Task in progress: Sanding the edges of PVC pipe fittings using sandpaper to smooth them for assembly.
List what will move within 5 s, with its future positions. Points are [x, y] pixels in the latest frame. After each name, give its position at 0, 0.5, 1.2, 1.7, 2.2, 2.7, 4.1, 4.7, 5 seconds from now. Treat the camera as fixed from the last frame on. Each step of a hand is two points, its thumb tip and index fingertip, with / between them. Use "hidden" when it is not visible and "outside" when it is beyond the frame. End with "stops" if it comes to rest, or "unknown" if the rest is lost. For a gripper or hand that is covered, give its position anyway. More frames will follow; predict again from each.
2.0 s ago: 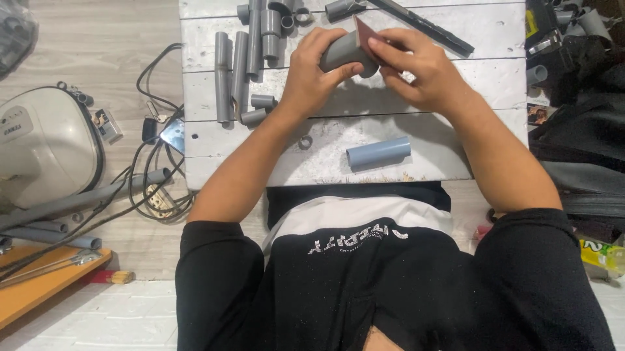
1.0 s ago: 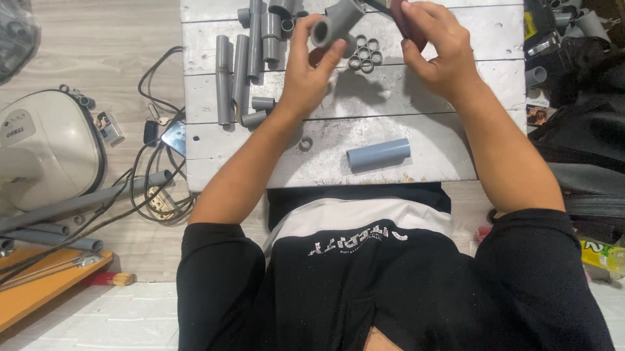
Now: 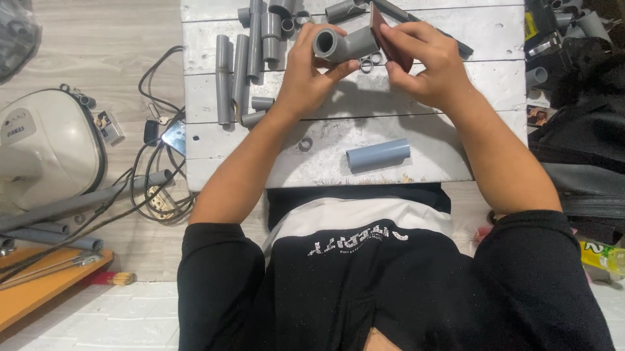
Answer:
gray PVC tee fitting: [346, 45] [349, 43] [353, 46] [341, 49] [337, 52] [332, 47] [335, 57] [340, 62] [342, 63]
reddish-brown sandpaper block: [387, 39] [394, 33] [384, 60] [388, 37] [374, 46] [373, 45] [372, 56] [376, 67] [378, 68]
left hand: [360, 63]/[346, 36] [365, 67]/[338, 41] [358, 66]/[346, 48] [321, 26]/[328, 43] [324, 28]/[340, 48] [313, 25]/[331, 42] [328, 29]/[321, 19] [341, 41]/[321, 21] [342, 44]/[324, 25]
right hand: [391, 61]/[385, 30] [399, 55]/[399, 19] [380, 75]/[374, 51] [388, 61]/[393, 36] [374, 67]/[373, 49] [373, 67]/[371, 48] [377, 79]/[371, 57] [383, 88]/[373, 67] [384, 87]/[372, 67]

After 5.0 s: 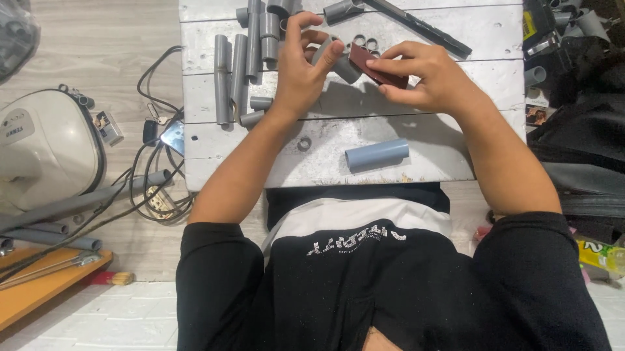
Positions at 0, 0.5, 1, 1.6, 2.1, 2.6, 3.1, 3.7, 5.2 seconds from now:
reddish-brown sandpaper block: [376, 68] [372, 56] [369, 64] [374, 55] [368, 57] [372, 48] [376, 38] [362, 42] [357, 43]
left hand: [340, 44]/[322, 24] [346, 78]/[333, 35] [334, 75]/[326, 31] [336, 72]/[335, 37] [338, 73]/[339, 37] [338, 75]/[341, 37] [339, 73]/[342, 35] [333, 70]/[328, 14] [333, 70]/[330, 13]
right hand: [383, 87]/[370, 67] [377, 78]/[368, 53] [374, 86]/[364, 64] [381, 73]/[371, 50] [376, 78]/[362, 56] [380, 70]/[368, 45] [383, 58]/[373, 32] [373, 66]/[362, 41] [370, 68]/[359, 45]

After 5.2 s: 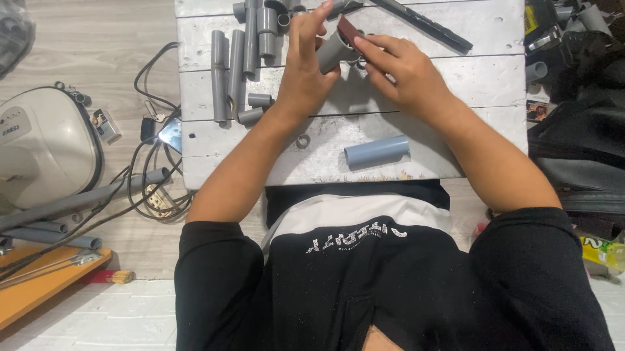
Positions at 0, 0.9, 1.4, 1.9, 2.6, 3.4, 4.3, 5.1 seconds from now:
reddish-brown sandpaper block: [355, 39] [367, 34] [367, 33] [367, 27] [371, 25] [369, 30] [378, 16] [388, 14]
left hand: [332, 67]/[328, 8] [333, 65]/[331, 8] [336, 67]/[333, 9] [333, 67]/[330, 9] [339, 66]/[335, 12] [333, 66]/[333, 9] [332, 60]/[325, 14] [345, 62]/[324, 10]
right hand: [369, 65]/[358, 42] [377, 54]/[367, 34] [382, 53]/[372, 36] [380, 52]/[372, 29] [385, 47]/[375, 29] [385, 50]/[373, 31] [394, 45]/[388, 22] [401, 39]/[395, 18]

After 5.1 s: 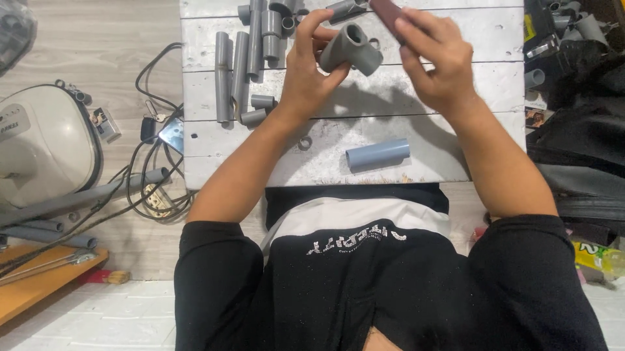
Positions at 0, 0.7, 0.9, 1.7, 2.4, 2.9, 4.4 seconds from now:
gray PVC tee fitting: [350, 49] [359, 46] [362, 45] [336, 32] [344, 36] [348, 38] [344, 33]
reddish-brown sandpaper block: [393, 19] [398, 13] [381, 26] [371, 37] [375, 31] [381, 24] [369, 24]
left hand: [349, 65]/[331, 14] [353, 60]/[350, 27] [353, 55]/[348, 21] [322, 30]/[339, 35] [333, 37]/[336, 56] [331, 39]/[333, 61] [329, 34]/[339, 34]
right hand: [405, 44]/[400, 23] [410, 38]/[402, 18] [392, 50]/[384, 29] [380, 57]/[373, 47] [385, 56]/[377, 36] [388, 49]/[381, 27] [382, 54]/[375, 32]

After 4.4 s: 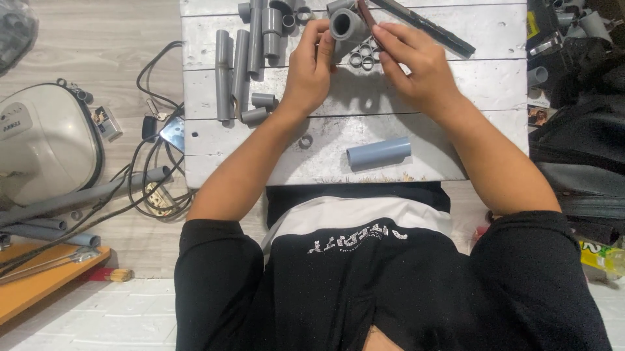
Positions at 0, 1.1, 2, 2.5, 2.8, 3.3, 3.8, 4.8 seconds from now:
gray PVC tee fitting: [345, 31] [351, 33] [352, 30] [352, 32] [351, 37] [377, 31] [355, 39] [349, 36]
reddish-brown sandpaper block: [370, 21] [383, 17] [386, 18] [388, 18] [377, 30] [400, 26] [379, 36] [376, 41]
left hand: [330, 32]/[340, 31] [332, 33]/[339, 30] [334, 33]/[339, 31] [339, 37]/[345, 41] [348, 46]/[355, 38] [384, 57]/[385, 29] [365, 68]/[355, 42] [363, 68]/[357, 38]
right hand: [383, 52]/[376, 30] [399, 45]/[392, 24] [400, 36]/[391, 17] [403, 35]/[394, 17] [382, 54]/[378, 29] [398, 58]/[400, 28] [382, 66]/[377, 34] [378, 72]/[373, 40]

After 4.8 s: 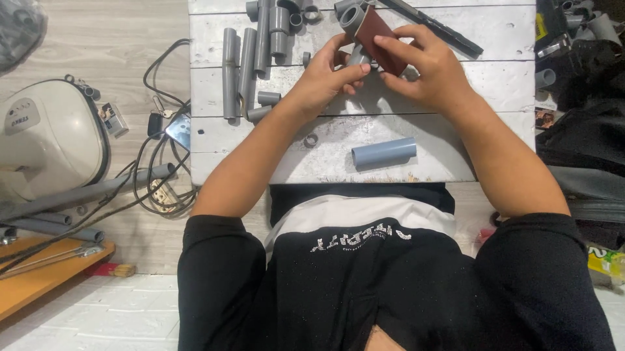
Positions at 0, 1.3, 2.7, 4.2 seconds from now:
left hand: [369, 67]/[363, 37] [363, 60]/[359, 34] [370, 65]/[366, 39] [363, 55]/[356, 33]

